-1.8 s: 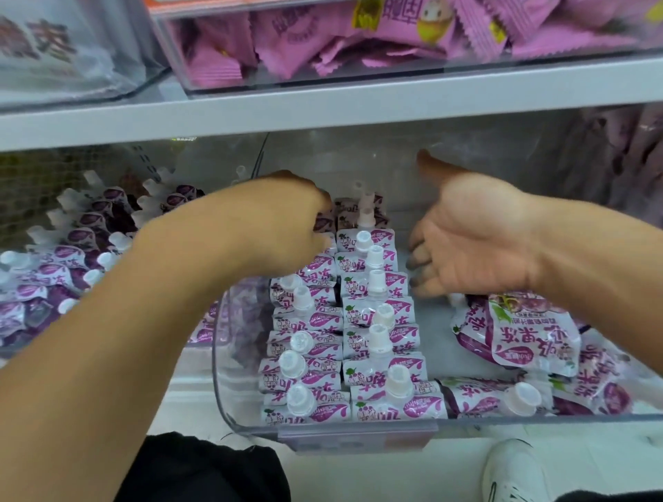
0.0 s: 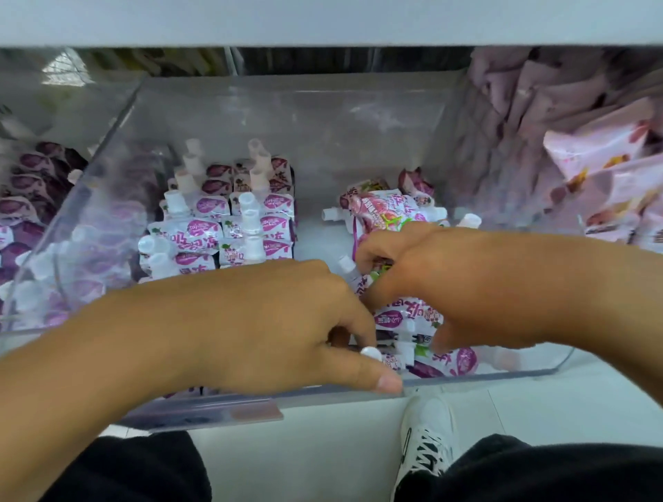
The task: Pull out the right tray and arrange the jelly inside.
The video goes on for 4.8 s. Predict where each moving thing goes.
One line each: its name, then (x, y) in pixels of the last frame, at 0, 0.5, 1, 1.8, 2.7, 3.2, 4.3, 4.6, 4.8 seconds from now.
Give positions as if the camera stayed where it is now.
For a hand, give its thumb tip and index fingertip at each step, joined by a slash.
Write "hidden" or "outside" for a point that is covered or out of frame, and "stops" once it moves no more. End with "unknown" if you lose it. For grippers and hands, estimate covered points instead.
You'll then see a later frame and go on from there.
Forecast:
purple and white jelly pouch: (404, 314) (388, 290) (339, 314) (315, 256) (307, 249) (355, 326) (337, 332) stops
purple and white jelly pouch: hidden hidden hidden (373, 303) (341, 320) (407, 245) (335, 297) stops
purple and white jelly pouch: hidden hidden hidden hidden hidden (342, 255) (352, 251) (351, 240) (339, 264)
right hand: (396, 371)/(365, 335) (376, 277)/(376, 276) (339, 298)/(315, 243) (395, 284)/(402, 275) (374, 319)/(392, 315) (407, 219)/(437, 230) (366, 250)/(341, 227) (328, 211)/(372, 228) (326, 236)/(365, 251)

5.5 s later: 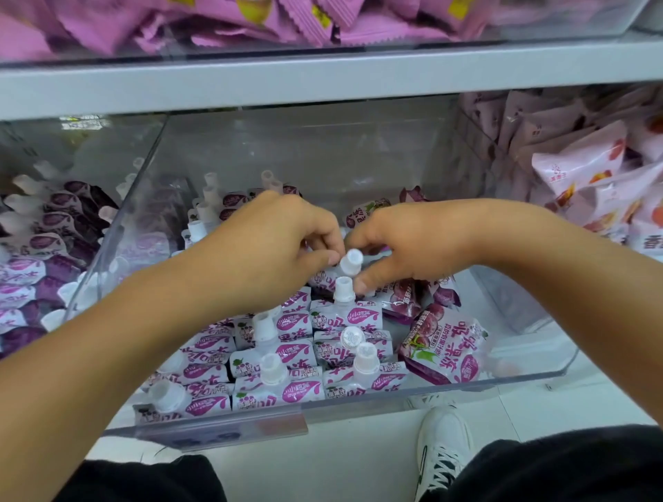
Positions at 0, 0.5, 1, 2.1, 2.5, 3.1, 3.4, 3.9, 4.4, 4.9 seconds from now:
purple and white jelly pouch: (397, 297) (393, 294) (407, 300) (345, 264) (344, 262) stops
purple and white jelly pouch: (443, 291) (443, 291) (443, 291) (443, 291) (427, 271) (335, 238) stops
purple and white jelly pouch: (367, 214) (367, 214) (367, 214) (367, 214) (367, 214) (367, 214) (367, 214) (336, 231) stops
purple and white jelly pouch: (412, 196) (412, 196) (412, 196) hidden hidden hidden hidden hidden (391, 231) (344, 217)
left hand: (346, 254)/(348, 258) (339, 247)/(325, 259) (329, 245)/(319, 261) (338, 262)/(337, 253) (340, 255)/(330, 260) (312, 231)/(305, 217) (329, 240)/(327, 214) (316, 222)/(314, 230) (307, 223)/(311, 228) (325, 224)/(315, 221)
right hand: (348, 292)/(347, 273) (396, 319)/(384, 266) (393, 309)/(395, 267) (371, 274)/(348, 243) (426, 265)/(408, 259) (347, 214)/(311, 203) (380, 197)/(353, 193) (371, 262)/(358, 231) (375, 250)/(385, 224) (353, 209)/(323, 207)

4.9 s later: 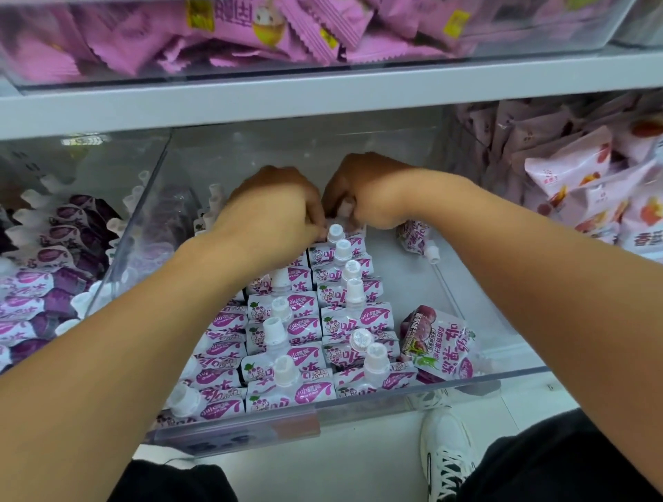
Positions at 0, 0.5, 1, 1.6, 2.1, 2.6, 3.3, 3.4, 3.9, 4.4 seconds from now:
purple and white jelly pouch: (347, 223) (339, 214) (336, 215) (343, 216) (337, 214) (342, 211) (341, 209) (340, 208) (340, 207) (347, 208)
purple and white jelly pouch: (415, 238) (415, 235) (363, 210) (351, 208) (339, 206) hidden hidden hidden hidden hidden
purple and white jelly pouch: (436, 343) (436, 343) (436, 343) (436, 343) (436, 343) (435, 326) (351, 171) (353, 170) (348, 175) (349, 186)
left hand: (328, 230)/(319, 228) (358, 208)/(349, 203) (342, 203)/(340, 201) (336, 202)/(327, 189) (314, 207)/(326, 194) (341, 200)/(331, 196) (340, 176)/(332, 172) (335, 182)/(333, 185) (342, 205)/(334, 195) (345, 192)/(333, 194)
right hand: (354, 215)/(326, 214) (404, 256)/(419, 220) (373, 202)/(346, 174) (351, 201)/(341, 207) (418, 312)/(421, 280) (431, 331)/(417, 294) (348, 158)/(347, 148) (346, 148)/(352, 146) (337, 153)/(340, 146) (339, 154)/(354, 175)

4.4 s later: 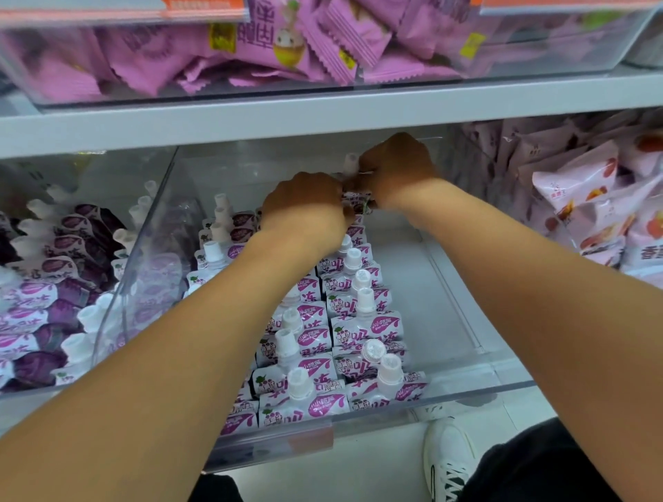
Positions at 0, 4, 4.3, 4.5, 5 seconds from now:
purple and white jelly pouch: (386, 390) (386, 390) (417, 376) (420, 377) (425, 375)
purple and white jelly pouch: (370, 359) (370, 359) (391, 352) (395, 353) (410, 353)
purple and white jelly pouch: (367, 327) (367, 327) (394, 324) (400, 324) (410, 323)
purple and white jelly pouch: (358, 300) (358, 300) (379, 298) stops
purple and white jelly pouch: (351, 277) (351, 277) (365, 278) (370, 280) (366, 276)
purple and white jelly pouch: (357, 199) (341, 212) stops
right hand: (345, 165)/(359, 186) (414, 193)/(401, 232) (409, 224)/(420, 270) (410, 239)/(408, 251) (405, 198)/(427, 238)

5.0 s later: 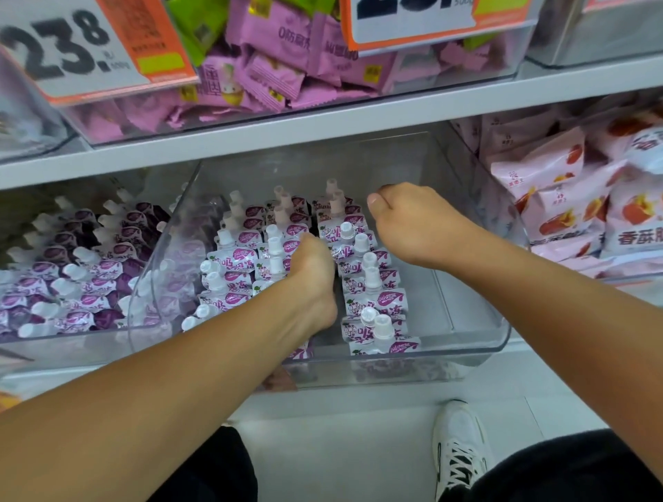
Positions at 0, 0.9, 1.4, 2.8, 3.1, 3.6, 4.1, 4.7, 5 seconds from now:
purple and white jelly pouch: (383, 344) (383, 344) (383, 344) (448, 337) (451, 331) (451, 331) (451, 331) (451, 331) (475, 327)
purple and white jelly pouch: (373, 325) (373, 325) (373, 325) (435, 318) (441, 312) (441, 312) (441, 312) (441, 312) (457, 309)
purple and white jelly pouch: (375, 300) (375, 300) (375, 300) (434, 294) (436, 292) (436, 292) (437, 289) (448, 286) (454, 283)
purple and white jelly pouch: (370, 278) (373, 277) (373, 277) (427, 274) (431, 271) (431, 271) (434, 269) (441, 263) (444, 263)
purple and white jelly pouch: (364, 261) (366, 260) (369, 261) (418, 258) (422, 250) (427, 253) (426, 253) (431, 250) (431, 249)
purple and white jelly pouch: (352, 243) (356, 244) (361, 243) (404, 244) (409, 240) (418, 238) (413, 239) (420, 236) (419, 235)
purple and white jelly pouch: (343, 228) (352, 228) (358, 227) (393, 225) (401, 225) (410, 221) (404, 222) (412, 219) (413, 219)
purple and white jelly pouch: (339, 212) (347, 211) (355, 212) hidden (401, 205) (403, 206) (398, 208) (406, 204) (406, 204)
purple and white jelly pouch: (333, 203) (335, 201) (347, 202) (376, 207) (379, 203) (396, 195) stops
left hand: (313, 237)/(341, 244) (309, 198)/(332, 211) (307, 198)/(327, 222) (384, 227)/(447, 261) (346, 197)/(365, 221) (365, 166)/(396, 188) (380, 200)/(430, 215) (402, 248)/(449, 265) (419, 254)/(473, 274)
right hand: (373, 191)/(389, 226) (380, 205)/(383, 230) (383, 200)/(384, 228) (390, 172)/(406, 207) (412, 149)/(430, 197) (420, 162)/(435, 198) (406, 178)/(418, 197) (426, 193)/(422, 200) (422, 189)/(422, 205)

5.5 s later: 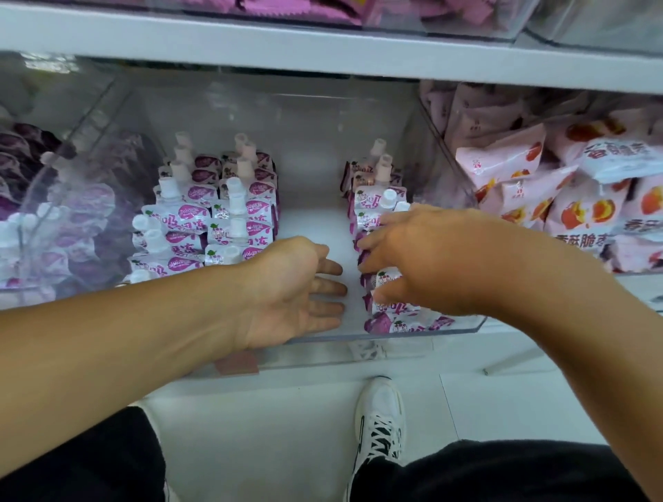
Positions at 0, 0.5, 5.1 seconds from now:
left hand: (325, 255)/(350, 278) (277, 248)/(287, 202) unknown
right hand: (364, 292)/(350, 265) (338, 281)/(341, 255) unknown

